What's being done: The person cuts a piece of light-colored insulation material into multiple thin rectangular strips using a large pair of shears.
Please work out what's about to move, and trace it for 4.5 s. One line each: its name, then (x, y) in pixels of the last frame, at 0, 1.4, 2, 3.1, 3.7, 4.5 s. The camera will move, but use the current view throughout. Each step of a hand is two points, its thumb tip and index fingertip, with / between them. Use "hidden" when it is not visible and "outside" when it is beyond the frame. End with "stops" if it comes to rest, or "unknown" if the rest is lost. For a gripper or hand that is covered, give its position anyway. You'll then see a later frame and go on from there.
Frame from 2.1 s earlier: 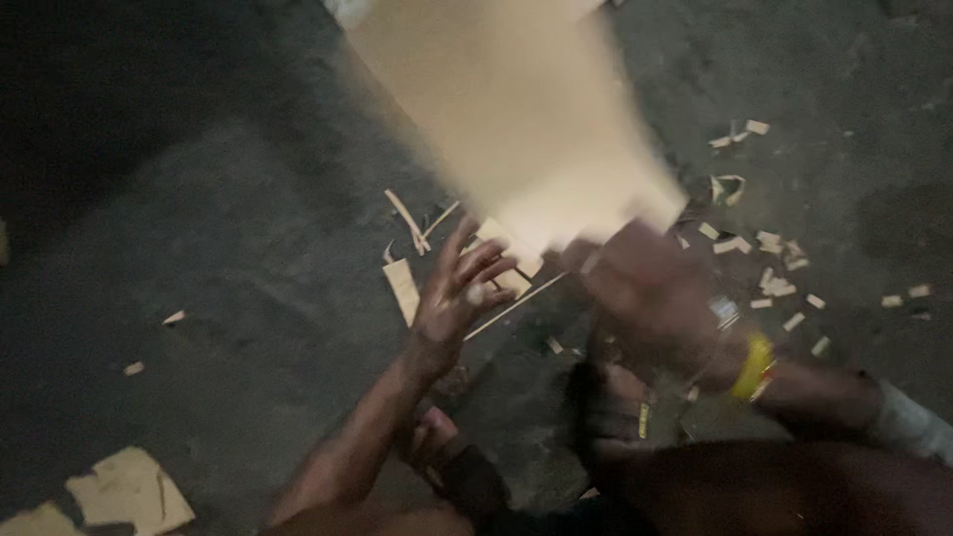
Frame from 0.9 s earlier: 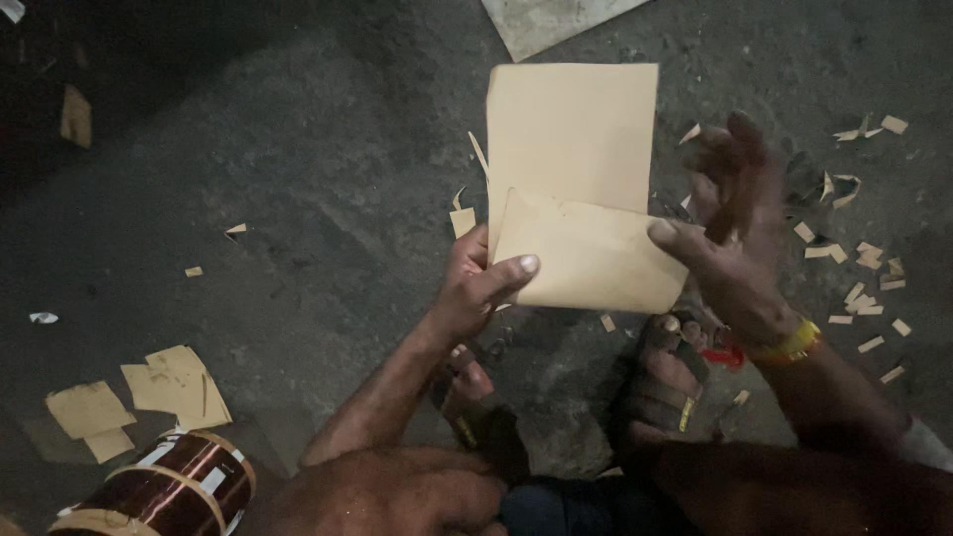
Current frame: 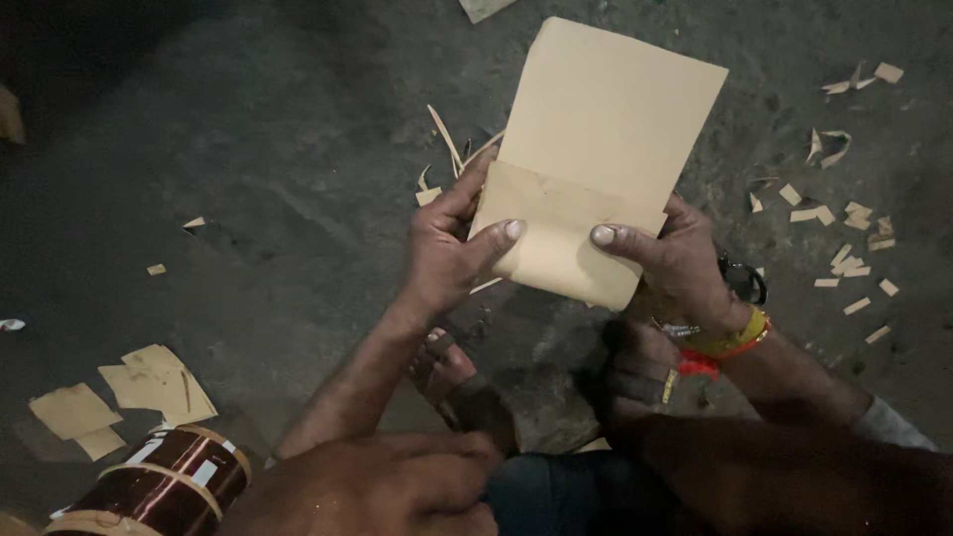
folded stained beige insulation sheet: (584, 194) (597, 183) (602, 185) (625, 176) (624, 166) (619, 190)
left hand: (521, 224)/(500, 144) (532, 224)/(522, 209) (533, 231)/(522, 204) (536, 234)/(544, 234) (562, 247)/(568, 257) (513, 206)/(520, 203)
right hand: (602, 232)/(602, 199) (603, 229)/(599, 191) (616, 226)/(612, 192) (632, 220)/(636, 180) (636, 208)/(640, 171) (618, 221)/(626, 195)

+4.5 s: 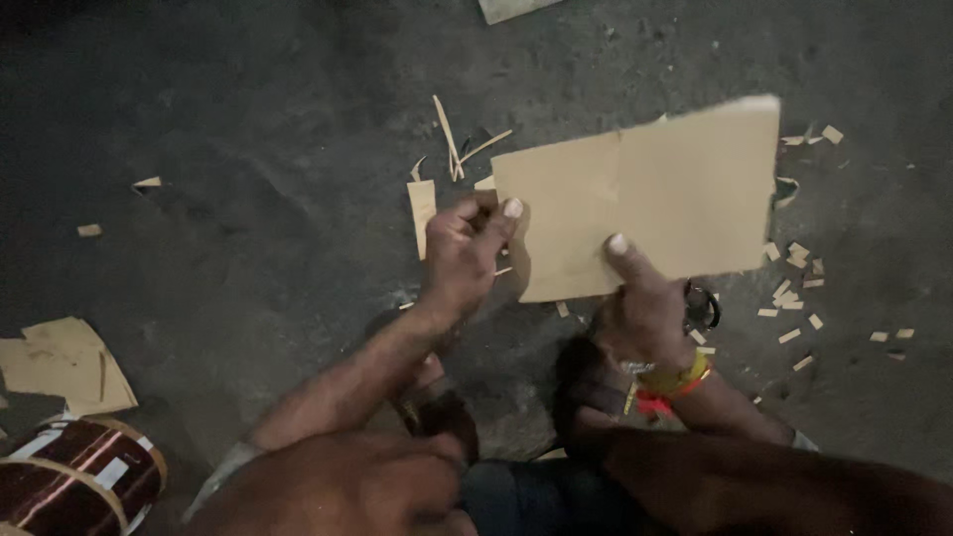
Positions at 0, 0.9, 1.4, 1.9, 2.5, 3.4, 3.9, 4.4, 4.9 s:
large black metal shears: (697, 301) (697, 301) (697, 301) (697, 301) (697, 301) (651, 312) (632, 287) (623, 280) (649, 263)
folded stained beige insulation sheet: (618, 205) (566, 392) (637, 315) (596, 370) (543, 278) (556, 124) (558, 144) (565, 148) (596, 172)
left hand: (513, 208)/(518, 205) (558, 338)/(555, 324) (477, 291)/(478, 298) (546, 341)/(546, 331) (491, 254)/(470, 271) (513, 156)/(512, 148) (521, 178)/(522, 170) (523, 185)/(522, 172) (559, 206)/(561, 197)
right hand: (615, 235)/(621, 210) (583, 332)/(582, 317) (723, 273)/(711, 258) (622, 332)/(601, 303) (739, 263)/(738, 254) (641, 401)/(635, 330) (597, 371)/(599, 302) (582, 356)/(595, 313) (586, 351)/(604, 299)

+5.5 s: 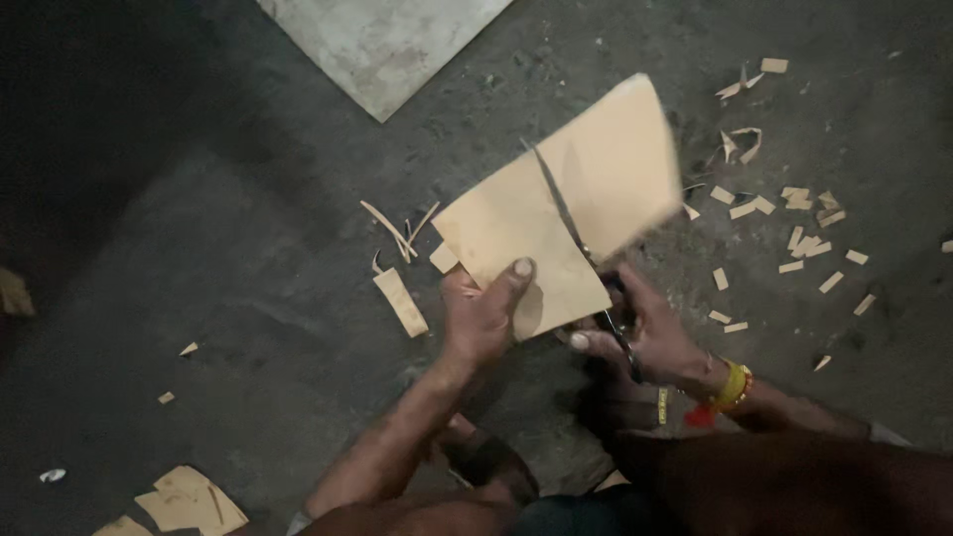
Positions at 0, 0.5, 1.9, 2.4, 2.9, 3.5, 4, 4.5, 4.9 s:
large black metal shears: (585, 256) (581, 225) (565, 169) (555, 271) (542, 269) (540, 268) (540, 263) (544, 255) (549, 237)
folded stained beige insulation sheet: (521, 246) (525, 243) (493, 233) (429, 195) (454, 205) (462, 205) (467, 210) (472, 218) (491, 233)
flat beige insulation offcut: (614, 164) (592, 151) (628, 166) stops
left hand: (518, 256)/(523, 249) (530, 257)/(530, 244) (527, 299)/(529, 266) (440, 214)/(450, 195) (466, 221)/(472, 207) (475, 219)/(483, 210) (491, 227)/(504, 231) (492, 234)/(494, 225) (508, 243)/(516, 246)
right hand: (579, 344)/(583, 283) (578, 318)/(583, 255) (569, 241)/(572, 188) (558, 356)/(565, 288) (548, 355)/(558, 289) (546, 349)/(555, 292) (541, 344)/(559, 302) (545, 338)/(556, 288) (546, 324)/(557, 279)

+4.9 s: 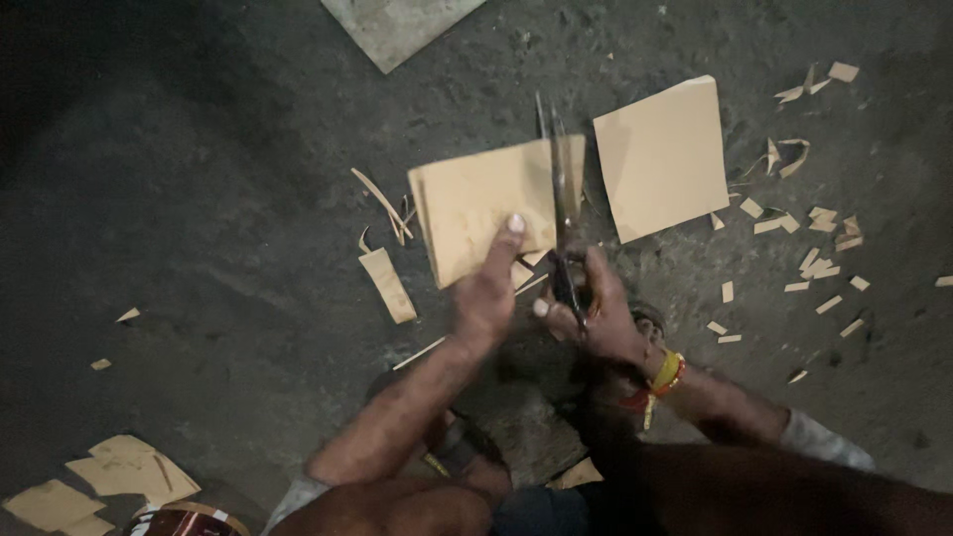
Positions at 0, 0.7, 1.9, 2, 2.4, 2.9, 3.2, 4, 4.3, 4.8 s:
large black metal shears: (561, 223) (587, 164) (538, 270) (540, 271) (561, 251) (567, 238) (547, 234) (639, 196) stops
folded stained beige insulation sheet: (491, 205) (476, 215) (481, 181) (482, 182) (500, 200) (495, 217) (419, 184) (265, 147) stops
small stack of beige insulation strips: hidden (563, 167) (563, 167) (563, 167) (563, 167) (563, 167) (563, 167) (548, 153) (539, 221) (503, 313)
left hand: (511, 221)/(516, 222) (479, 248)/(492, 236) (485, 210)/(488, 203) (485, 213)/(488, 204) (503, 231)/(501, 219) (512, 243)/(503, 231) (445, 214)/(446, 208) (433, 253)/(395, 214) (537, 297)/(500, 231) (533, 330)/(549, 265)
right hand: (540, 309)/(557, 261) (551, 244)/(577, 202) (531, 345)/(544, 287) (531, 346)/(545, 289) (536, 328)/(553, 273) (531, 313)/(547, 258) (542, 305)/(557, 256) (554, 149)/(587, 118) (567, 180)/(594, 144) (621, 238)/(621, 209)

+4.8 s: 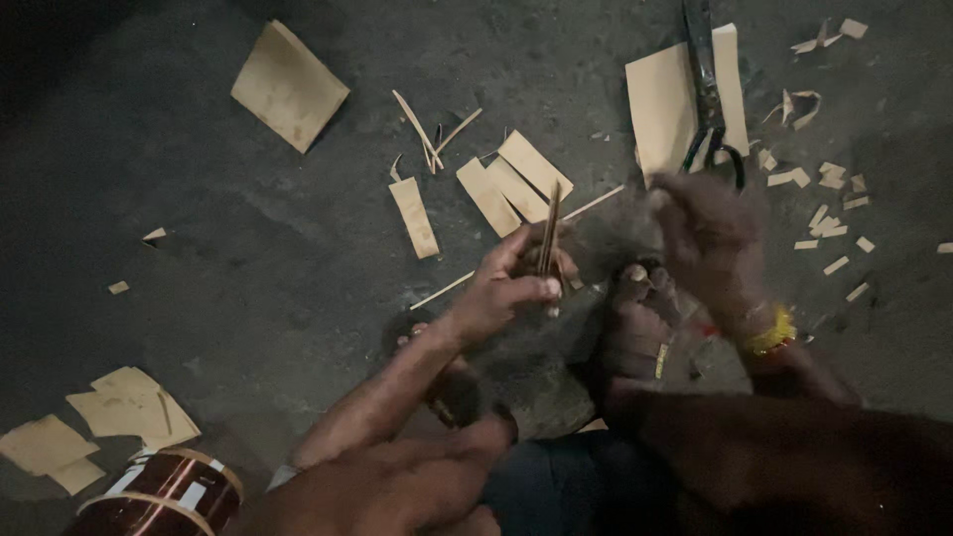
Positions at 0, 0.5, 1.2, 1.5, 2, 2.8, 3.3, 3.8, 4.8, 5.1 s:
small stack of beige insulation strips: (551, 238) (609, 249) (607, 259) (590, 255) (572, 240) (561, 238) (565, 235) (562, 234) (560, 209) (553, 192)
left hand: (555, 286)/(571, 226) (551, 296)/(568, 257) (558, 338)/(578, 273) (562, 296)/(588, 276) (558, 274)/(577, 262) (562, 265)/(572, 271) (558, 266)/(572, 279) (568, 260)/(578, 268) (557, 235)/(556, 233) (551, 218)/(537, 229)
right hand: (649, 195)/(648, 169) (639, 226)/(624, 211) (673, 218)/(655, 216) (598, 229)/(581, 217) (578, 290)/(574, 196) (583, 242)/(582, 210) (582, 247)/(582, 215) (577, 244)/(571, 210) (571, 261)/(557, 256) (640, 214)/(652, 194)

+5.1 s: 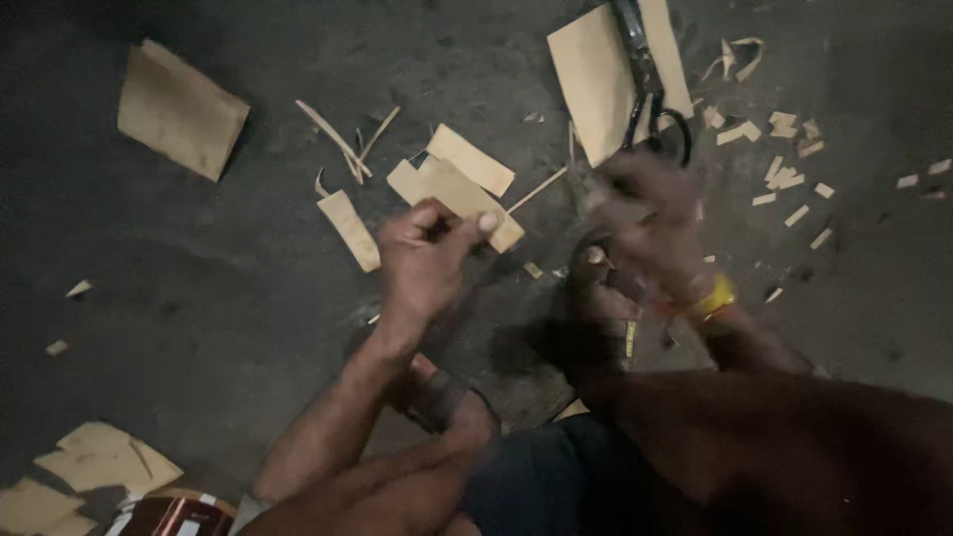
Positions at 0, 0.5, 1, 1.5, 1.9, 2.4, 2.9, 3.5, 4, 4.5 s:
large black metal shears: (648, 77) (659, 78) (558, 255) (535, 246) (539, 248) (539, 235) (575, 156) (526, 187) (522, 248) (523, 247)
small stack of beige insulation strips: (472, 205) (462, 193) (436, 163) (438, 161) (451, 167) (469, 170) (489, 206) (504, 215) (415, 145) (428, 149)
left hand: (494, 215)/(481, 227) (478, 206)/(470, 209) (458, 182)/(456, 179) (459, 180)/(460, 171) (474, 186)/(473, 180) (496, 188)/(493, 175) (511, 222)/(506, 208) (511, 241)/(511, 219) (441, 173)/(446, 171) (450, 178)/(453, 169)
right hand: (591, 196)/(602, 172) (661, 154)/(667, 107) (577, 351)/(562, 260) (540, 340)/(540, 251) (546, 324)/(546, 253) (540, 316)/(537, 249) (546, 242)/(550, 185) (568, 244)/(533, 248) (539, 348)/(528, 289) (526, 334)/(523, 283)

